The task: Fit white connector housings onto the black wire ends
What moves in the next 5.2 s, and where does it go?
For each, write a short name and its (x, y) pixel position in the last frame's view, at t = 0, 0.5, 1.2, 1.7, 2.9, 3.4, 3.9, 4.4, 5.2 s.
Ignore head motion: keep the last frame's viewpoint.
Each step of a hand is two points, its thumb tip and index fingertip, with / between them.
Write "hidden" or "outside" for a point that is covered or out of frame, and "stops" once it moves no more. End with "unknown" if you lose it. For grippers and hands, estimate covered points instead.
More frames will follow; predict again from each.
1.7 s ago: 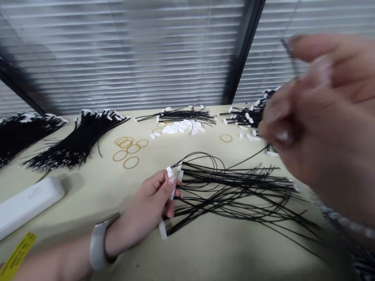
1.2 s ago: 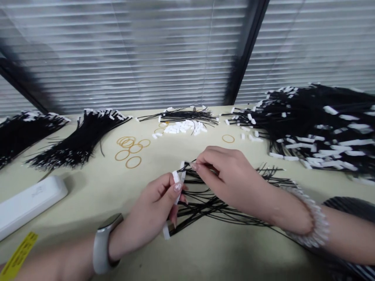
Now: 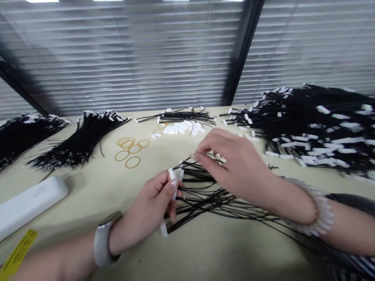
white connector housing: (172, 174) (157, 163) (162, 165) (171, 174) (168, 169) (166, 169) (163, 166) (167, 171) (172, 181)
black wire harness with white connector: (196, 173) (188, 156) (190, 161) (189, 173) (189, 165) (191, 158) (194, 158) (198, 165) (187, 180)
left hand: (179, 178)/(179, 189) (166, 163)/(169, 172) (167, 168)/(171, 179) (178, 178)/(180, 188) (175, 172)/(176, 186) (172, 172)/(175, 184) (170, 168)/(174, 179) (173, 173)/(177, 184) (178, 187)/(177, 200)
right hand: (199, 157)/(201, 164) (203, 172)/(209, 182) (206, 155)/(197, 144) (194, 171)/(197, 182) (194, 167)/(193, 170) (193, 180)/(199, 186) (234, 132)/(232, 130) (265, 110)/(258, 103) (190, 174)/(190, 186)

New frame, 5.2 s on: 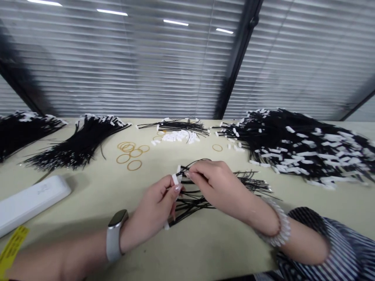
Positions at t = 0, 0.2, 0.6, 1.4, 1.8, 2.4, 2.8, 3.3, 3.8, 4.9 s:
white connector housing: (175, 180) (176, 179) (176, 180) (177, 182) (179, 183) (178, 183) (178, 184) (179, 184) (179, 184) (179, 187)
black wire harness with white connector: (189, 178) (191, 170) (189, 172) (193, 168) (193, 169) (194, 168) (195, 167) (195, 167) stops
left hand: (181, 184)/(179, 195) (182, 184)/(179, 196) (181, 184)/(178, 198) (181, 187)/(177, 202) (181, 188)/(176, 203) (180, 188)/(177, 203) (181, 188)/(177, 204) (181, 188)/(176, 204) (181, 189)/(176, 205) (182, 192)/(178, 206)
right hand: (192, 173)/(191, 183) (190, 174)/(190, 186) (191, 173)/(193, 183) (192, 177)/(195, 187) (192, 178)/(196, 189) (192, 177)/(195, 187) (194, 178)/(197, 189) (194, 180)/(196, 190) (194, 179)/(195, 190) (193, 181)/(192, 189)

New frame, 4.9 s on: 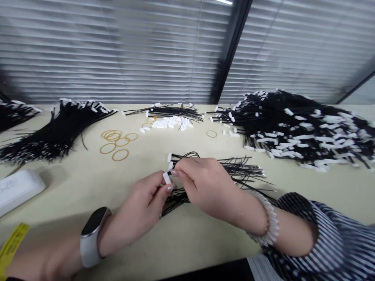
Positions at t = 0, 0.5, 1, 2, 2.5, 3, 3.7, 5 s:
white connector housing: (166, 178) (164, 172) (145, 154) (141, 155) (148, 154) (157, 162) (159, 163) (152, 157)
black wire harness with white connector: (185, 158) (186, 153) (177, 150) (177, 145) (182, 151) (183, 159) stops
left hand: (170, 182)/(166, 198) (170, 176)/(166, 190) (150, 156)/(156, 164) (150, 157)/(155, 166) (155, 156)/(158, 166) (163, 167)/(168, 178) (165, 169)/(168, 179) (158, 161)/(162, 171)
right hand: (181, 171)/(181, 179) (182, 165)/(181, 171) unknown

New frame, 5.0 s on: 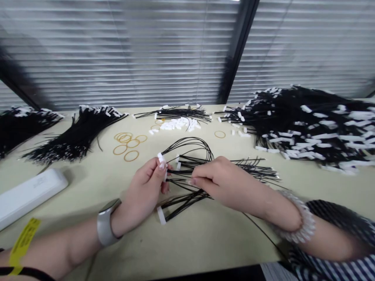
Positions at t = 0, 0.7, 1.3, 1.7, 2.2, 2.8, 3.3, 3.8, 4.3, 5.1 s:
white connector housing: (161, 158) (151, 153) (151, 153) (157, 156) (164, 163) (166, 163) (166, 163) (166, 163) (169, 168) (155, 154)
black wire harness with white connector: (189, 158) (182, 153) (182, 154) (187, 156) (188, 157) (189, 157) (189, 157) (188, 157) (188, 162) (185, 157)
left hand: (166, 162)/(170, 172) (158, 156)/(164, 164) (157, 155)/(163, 163) (163, 158)/(168, 169) (170, 167)/(173, 178) (171, 168)/(172, 180) (171, 168)/(173, 180) (171, 169)/(173, 180) (175, 173)/(176, 183) (160, 158)/(165, 166)
right hand: (192, 179)/(208, 191) (197, 173)/(192, 179) (227, 146)/(226, 146) (221, 142)/(215, 127) (195, 165)/(193, 174) (194, 168)/(193, 176) (194, 167)/(193, 175) (195, 170)/(193, 177) (193, 171)/(191, 177) (203, 174)/(212, 183)

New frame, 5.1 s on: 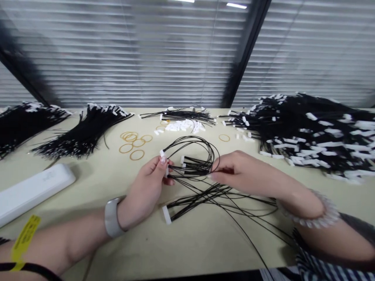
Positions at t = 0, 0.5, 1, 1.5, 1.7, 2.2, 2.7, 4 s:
black wire harness with white connector: (192, 158) (186, 155) (186, 153) (191, 153) (192, 155) stops
right hand: (210, 175)/(218, 185) (204, 184)/(222, 196) (194, 192)/(199, 196) (188, 200)/(191, 199) (189, 207)/(194, 212) (186, 198)/(196, 215) (189, 193)/(182, 191) (274, 146)/(296, 99)

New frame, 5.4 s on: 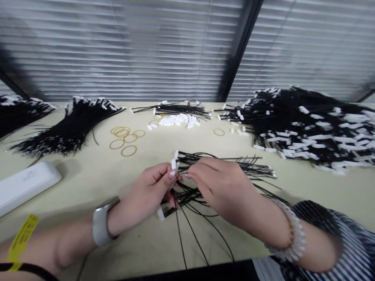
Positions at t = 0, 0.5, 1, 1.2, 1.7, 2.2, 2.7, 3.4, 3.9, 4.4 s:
white connector housing: (173, 165) (176, 168) (160, 152) (158, 149) (154, 147) (167, 158) (170, 162) (171, 163) (172, 164) (174, 166)
black wire harness with white connector: (190, 164) (190, 168) (191, 157) (188, 155) (182, 152) (189, 162) (189, 166) (189, 165) (188, 166) (188, 169)
left hand: (181, 170)/(177, 183) (184, 174)/(180, 187) (166, 156)/(169, 165) (164, 154)/(168, 163) (161, 149)/(164, 159) (176, 163)/(176, 173) (178, 168)/(176, 181) (177, 170)/(176, 182) (178, 171)/(175, 184) (179, 173)/(177, 187)
right hand: (197, 175)/(194, 183) (191, 179)/(192, 188) (197, 197)/(209, 204) (215, 188)/(215, 197) (261, 132)/(255, 112) (202, 165)/(198, 171) (197, 169)/(196, 178) (197, 171)/(196, 181) (197, 170)/(197, 181) (192, 175)/(192, 185)

